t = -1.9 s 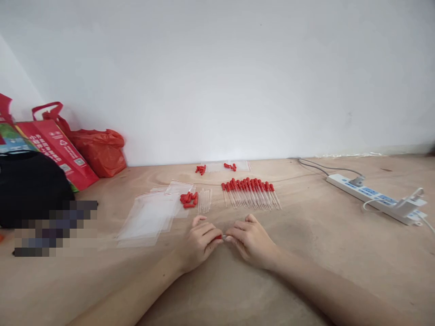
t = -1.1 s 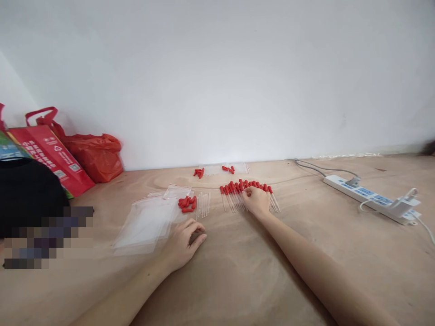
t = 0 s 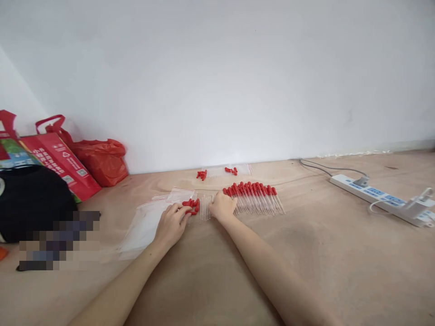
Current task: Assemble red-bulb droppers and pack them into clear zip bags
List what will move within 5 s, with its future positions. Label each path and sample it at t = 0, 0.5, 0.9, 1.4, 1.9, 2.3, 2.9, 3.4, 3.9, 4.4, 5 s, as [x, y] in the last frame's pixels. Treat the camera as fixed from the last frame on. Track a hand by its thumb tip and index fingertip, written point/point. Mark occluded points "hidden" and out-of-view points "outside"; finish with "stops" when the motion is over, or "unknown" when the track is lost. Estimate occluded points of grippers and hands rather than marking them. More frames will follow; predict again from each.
red rubber bulb: [189, 210] [198, 217] [223, 234] [223, 237] [225, 244] [224, 246] [221, 242] [242, 188] [228, 192] hidden hidden
clear dropper tube: hidden [223, 196] [243, 227] [235, 236] [235, 241] [234, 243] [229, 242] [247, 197] hidden hidden hidden
red rubber bulb: hidden hidden hidden hidden hidden hidden hidden hidden hidden [194, 205] [214, 237]
clear dropper tube: hidden hidden hidden hidden hidden hidden hidden hidden hidden [211, 208] [238, 228]
left hand: [189, 213]/[192, 211] [198, 219]/[200, 219] [222, 236]/[229, 236] [226, 238]/[227, 240] [227, 243]/[229, 249] [226, 246]/[227, 251] [224, 242]/[224, 247] [214, 234]/[211, 240] [202, 218]/[201, 223] [197, 207]/[194, 213] [210, 240]/[211, 237]
right hand: [215, 202]/[218, 199] [228, 207]/[225, 203] [251, 232]/[245, 233] [245, 238]/[238, 238] [247, 236]/[236, 239] [245, 242]/[240, 246] [234, 245]/[233, 250] [248, 195]/[247, 193] [228, 197]/[230, 200] [215, 208]/[217, 202] [252, 229]/[245, 225]

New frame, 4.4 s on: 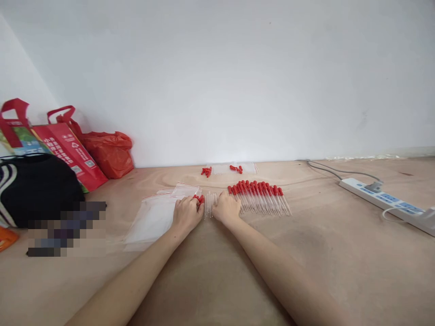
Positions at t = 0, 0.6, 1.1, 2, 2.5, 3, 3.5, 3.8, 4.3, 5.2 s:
red rubber bulb: [198, 201] [218, 235] [221, 230] [225, 240] [223, 245] [221, 225] [236, 189] hidden hidden hidden
clear dropper tube: [215, 205] [243, 227] [241, 226] [235, 237] [233, 243] [233, 232] [240, 198] hidden hidden hidden
clear dropper tube: hidden hidden hidden hidden hidden hidden hidden hidden [217, 203] [251, 208]
left hand: [201, 203]/[198, 209] [215, 237]/[216, 234] [222, 231]/[223, 233] [226, 239]/[228, 244] [227, 244]/[227, 250] [216, 229]/[218, 223] [215, 236]/[212, 241] [197, 208]/[198, 205] [204, 208]/[209, 198] [207, 202]/[206, 203]
right hand: [219, 205]/[222, 199] [257, 228]/[249, 224] [248, 226]/[250, 228] [242, 235]/[243, 240] [240, 239]/[239, 247] [238, 230]/[238, 234] [238, 194]/[240, 196] [218, 202]/[222, 201] [220, 205]/[222, 205] [256, 214]/[250, 212]

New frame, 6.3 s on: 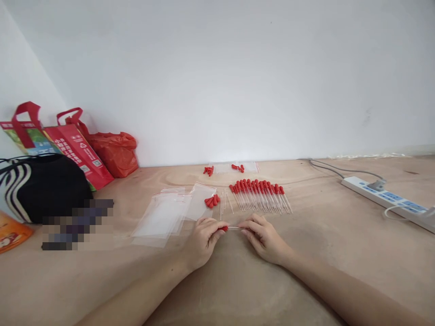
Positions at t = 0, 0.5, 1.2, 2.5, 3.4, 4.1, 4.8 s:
red rubber bulb: [224, 228] [224, 239] [224, 239] [229, 190] hidden hidden hidden
clear dropper tube: [235, 227] [235, 238] [233, 239] hidden hidden hidden hidden
clear dropper tube: hidden hidden hidden hidden [254, 208] [241, 224] [236, 233]
left hand: [224, 230]/[230, 229] [227, 239]/[229, 244] [227, 238]/[229, 242] [205, 209]/[204, 210] unknown
right hand: [245, 232]/[236, 230] [243, 236]/[236, 237] [237, 238]/[235, 244] [229, 202]/[231, 203] [257, 216]/[258, 220] [251, 228]/[245, 228] [246, 234]/[241, 235]

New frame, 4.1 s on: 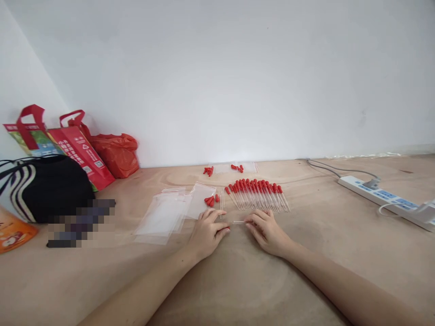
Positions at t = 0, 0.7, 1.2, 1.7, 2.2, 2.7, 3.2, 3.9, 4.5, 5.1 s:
red rubber bulb: [223, 228] [225, 230] [226, 236] [225, 240] [226, 215] [232, 190] [229, 189] hidden hidden hidden
clear dropper tube: [240, 222] [236, 230] [236, 233] [235, 238] [238, 224] [235, 198] hidden hidden hidden hidden
red rubber bulb: hidden hidden hidden hidden hidden hidden hidden [204, 199] [218, 229] [221, 225]
clear dropper tube: hidden hidden hidden hidden hidden hidden hidden [223, 203] [239, 219] [233, 225]
left hand: [229, 229]/[231, 227] [227, 228]/[228, 233] [230, 235]/[229, 241] [230, 240]/[229, 244] [220, 226]/[219, 220] [217, 231]/[214, 235] [210, 219]/[210, 220] [209, 199]/[207, 203] [217, 231]/[219, 227] [220, 228]/[225, 226]
right hand: [250, 225]/[244, 226] [245, 231]/[240, 232] [247, 231]/[239, 235] [241, 236]/[240, 243] [243, 225]/[239, 228] [234, 196]/[236, 197] [227, 195]/[231, 199] [221, 194]/[227, 197] [249, 226]/[239, 220] [245, 228]/[238, 227]

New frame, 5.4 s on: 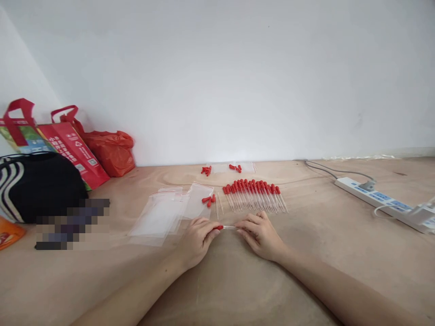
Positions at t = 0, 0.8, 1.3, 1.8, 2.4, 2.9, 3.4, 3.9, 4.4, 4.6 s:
red rubber bulb: [219, 227] [219, 237] [217, 242] [216, 230] [235, 188] hidden hidden hidden hidden hidden
clear dropper tube: [230, 227] [228, 236] [226, 240] [227, 234] hidden hidden hidden hidden hidden hidden
red-bulb dropper: hidden hidden hidden [281, 198] [281, 198] [276, 195] [280, 196] [299, 193] [332, 212] [326, 207]
left hand: [218, 230]/[223, 230] [221, 237]/[223, 242] [223, 242]/[223, 247] [217, 229]/[220, 225] [211, 228]/[212, 208] [211, 230]/[214, 211] [213, 230]/[218, 218] [213, 230]/[218, 220] [213, 229]/[217, 223] [214, 229]/[218, 225]
right hand: [241, 231]/[234, 228] [238, 235]/[230, 235] [232, 239]/[232, 246] [234, 235]/[229, 235] [235, 194]/[235, 191] [267, 192]/[269, 193] [273, 195]/[273, 194] [273, 195]/[273, 195] [288, 189]/[291, 188] [320, 202]/[330, 203]

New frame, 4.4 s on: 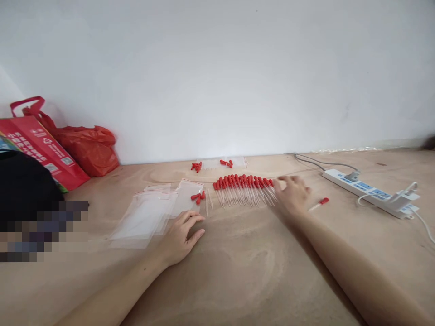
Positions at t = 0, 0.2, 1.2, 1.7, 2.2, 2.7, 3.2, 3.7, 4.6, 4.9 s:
red-bulb dropper: [319, 205] [313, 200] [280, 174] [268, 184] hidden hidden hidden hidden hidden hidden
clear dropper tube: hidden hidden hidden hidden hidden hidden hidden hidden [227, 212] [221, 219]
left hand: [201, 228]/[205, 222] [201, 229]/[206, 223] [202, 230]/[206, 227] [202, 230]/[206, 228] [202, 230]/[206, 228] [202, 231]/[206, 229] [202, 231]/[207, 229] [197, 224]/[198, 217] [201, 227]/[205, 225] [206, 225]/[211, 224]
right hand: [277, 184]/[280, 183] [307, 195]/[317, 195] [274, 175]/[275, 172] [261, 181]/[261, 183] [257, 192]/[256, 194] [257, 193]/[259, 195] [261, 198]/[264, 203] [260, 197]/[265, 207] [233, 216]/[228, 217] [229, 222]/[224, 222]

